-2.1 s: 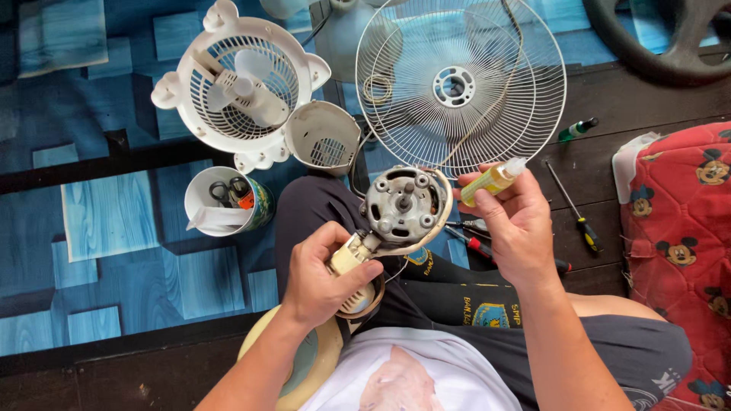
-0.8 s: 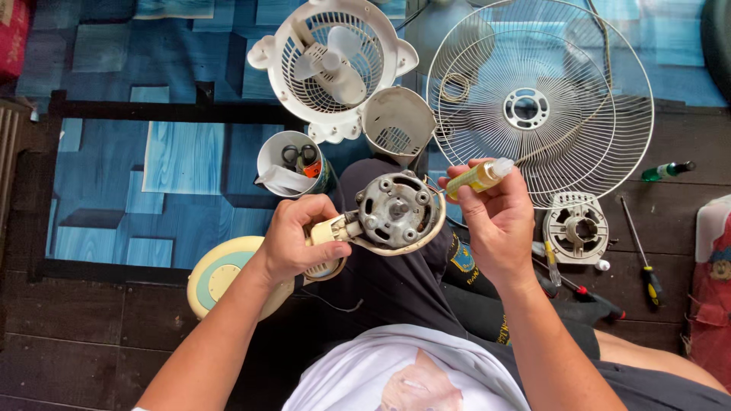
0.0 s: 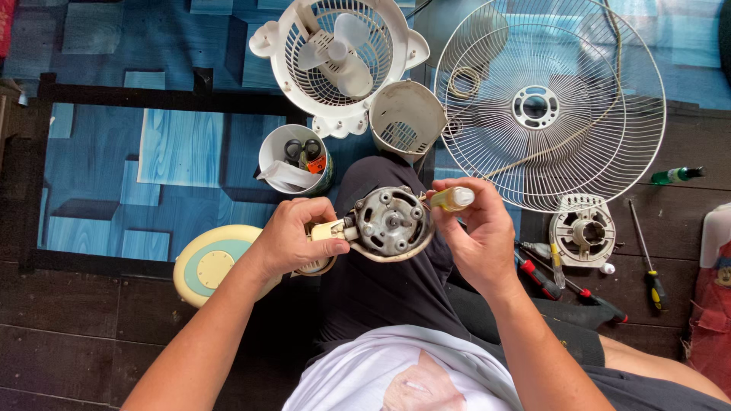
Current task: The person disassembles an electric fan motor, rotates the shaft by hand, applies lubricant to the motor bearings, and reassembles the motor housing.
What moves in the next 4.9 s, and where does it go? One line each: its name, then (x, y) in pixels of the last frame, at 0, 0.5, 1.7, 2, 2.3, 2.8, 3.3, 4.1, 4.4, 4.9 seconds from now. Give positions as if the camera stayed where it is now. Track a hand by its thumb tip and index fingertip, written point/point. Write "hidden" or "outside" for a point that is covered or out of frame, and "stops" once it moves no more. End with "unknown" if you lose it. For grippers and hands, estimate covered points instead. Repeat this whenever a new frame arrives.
small yellow oil bottle: (450, 199) (431, 197) (437, 214) (428, 218) (427, 217) (428, 220) (426, 217) stops
left hand: (349, 251)/(328, 233) (348, 228)/(332, 220) (397, 206)/(394, 197) (402, 208)/(395, 198) (401, 202)/(395, 195) (402, 202)/(396, 195) (404, 192)/(397, 187) stops
right hand: (436, 209)/(446, 186) (417, 210)/(425, 184) (433, 226)/(434, 197) (435, 227)/(430, 200) stops

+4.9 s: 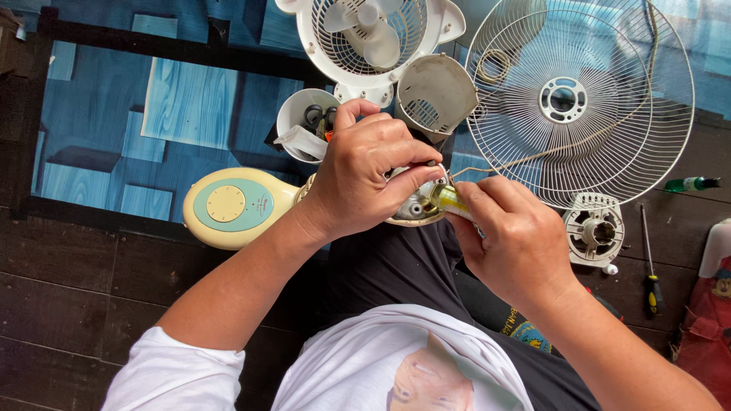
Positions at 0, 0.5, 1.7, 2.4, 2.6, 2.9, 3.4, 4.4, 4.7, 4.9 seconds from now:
right hand: (455, 213)/(458, 189) (455, 212)/(456, 187) (455, 215)/(456, 187) (455, 220)/(458, 191) (454, 223)/(458, 192) (450, 223)/(453, 193) (448, 225)/(452, 200) (454, 216)/(460, 195) (447, 225)/(452, 200) (446, 226)/(448, 197)

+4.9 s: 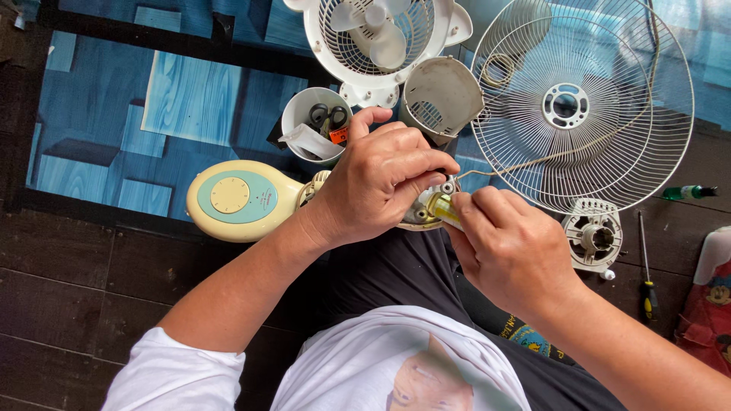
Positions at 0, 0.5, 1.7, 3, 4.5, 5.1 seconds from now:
fan motor on cream stand: (416, 207) (422, 206) (423, 207) (442, 206) (413, 194) (416, 189)
small yellow oil bottle: (445, 209) (464, 203) (461, 193) (694, 241) (657, 221) (657, 221)
left hand: (443, 177)/(449, 173) (445, 179)/(451, 175) (443, 178)/(450, 173) (425, 193)/(439, 183) (442, 212)/(443, 163) (431, 233)/(399, 158)
right hand: (451, 226)/(455, 198) (464, 218)/(472, 193) (461, 209)/(472, 195) (657, 239)/(687, 237) (439, 191)/(439, 171) (439, 184)/(445, 173)

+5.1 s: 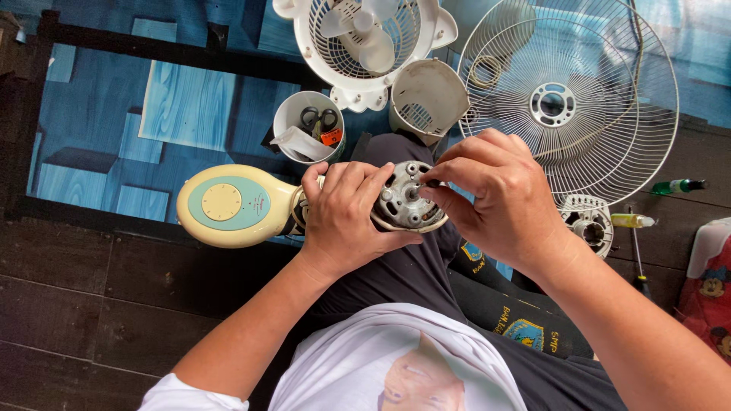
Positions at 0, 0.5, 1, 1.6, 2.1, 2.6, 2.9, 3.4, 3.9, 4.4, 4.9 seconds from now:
right hand: (428, 192)/(433, 181) (431, 189)/(435, 177) (423, 185)/(452, 181) (422, 190)/(456, 184) (424, 192)/(465, 183) (420, 189)/(462, 185) (427, 198)/(441, 180) (442, 200)/(438, 188) (438, 198)/(434, 184) (413, 206)/(446, 177) (418, 193)/(456, 185)

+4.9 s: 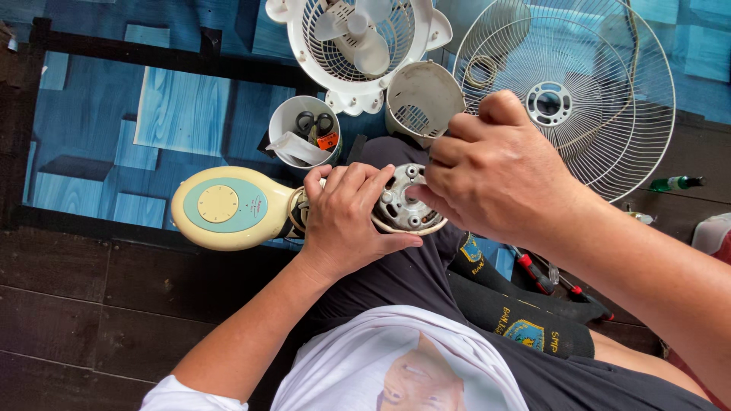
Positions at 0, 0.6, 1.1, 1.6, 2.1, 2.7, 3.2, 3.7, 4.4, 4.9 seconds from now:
right hand: (416, 193)/(454, 185) (417, 197)/(459, 180) (416, 195)/(452, 186) (420, 199)/(438, 185) (417, 196)/(458, 192) (425, 199)/(434, 184) (415, 206)/(446, 175) (414, 203)/(462, 179) (415, 191)/(447, 183) (417, 188)/(454, 186)

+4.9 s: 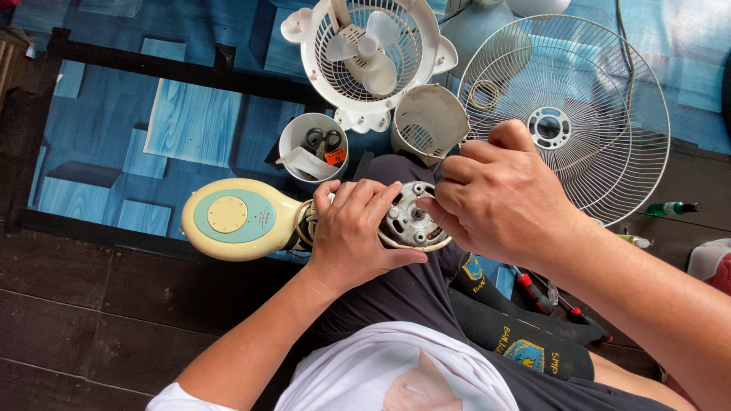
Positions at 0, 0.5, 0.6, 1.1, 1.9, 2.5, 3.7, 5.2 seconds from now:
left hand: (428, 260)/(394, 185) (427, 259)/(393, 184) (426, 259)/(394, 185) (428, 261)/(393, 185) (428, 262)/(396, 186) (429, 262)/(396, 184) (428, 261)/(394, 185) (366, 221)/(356, 189)
right hand: (424, 203)/(459, 203) (423, 211)/(453, 198) (420, 218)/(443, 190) (416, 221)/(453, 194) (424, 217)/(453, 193) (427, 210)/(465, 205) (424, 222)/(466, 202) (433, 214)/(439, 198)

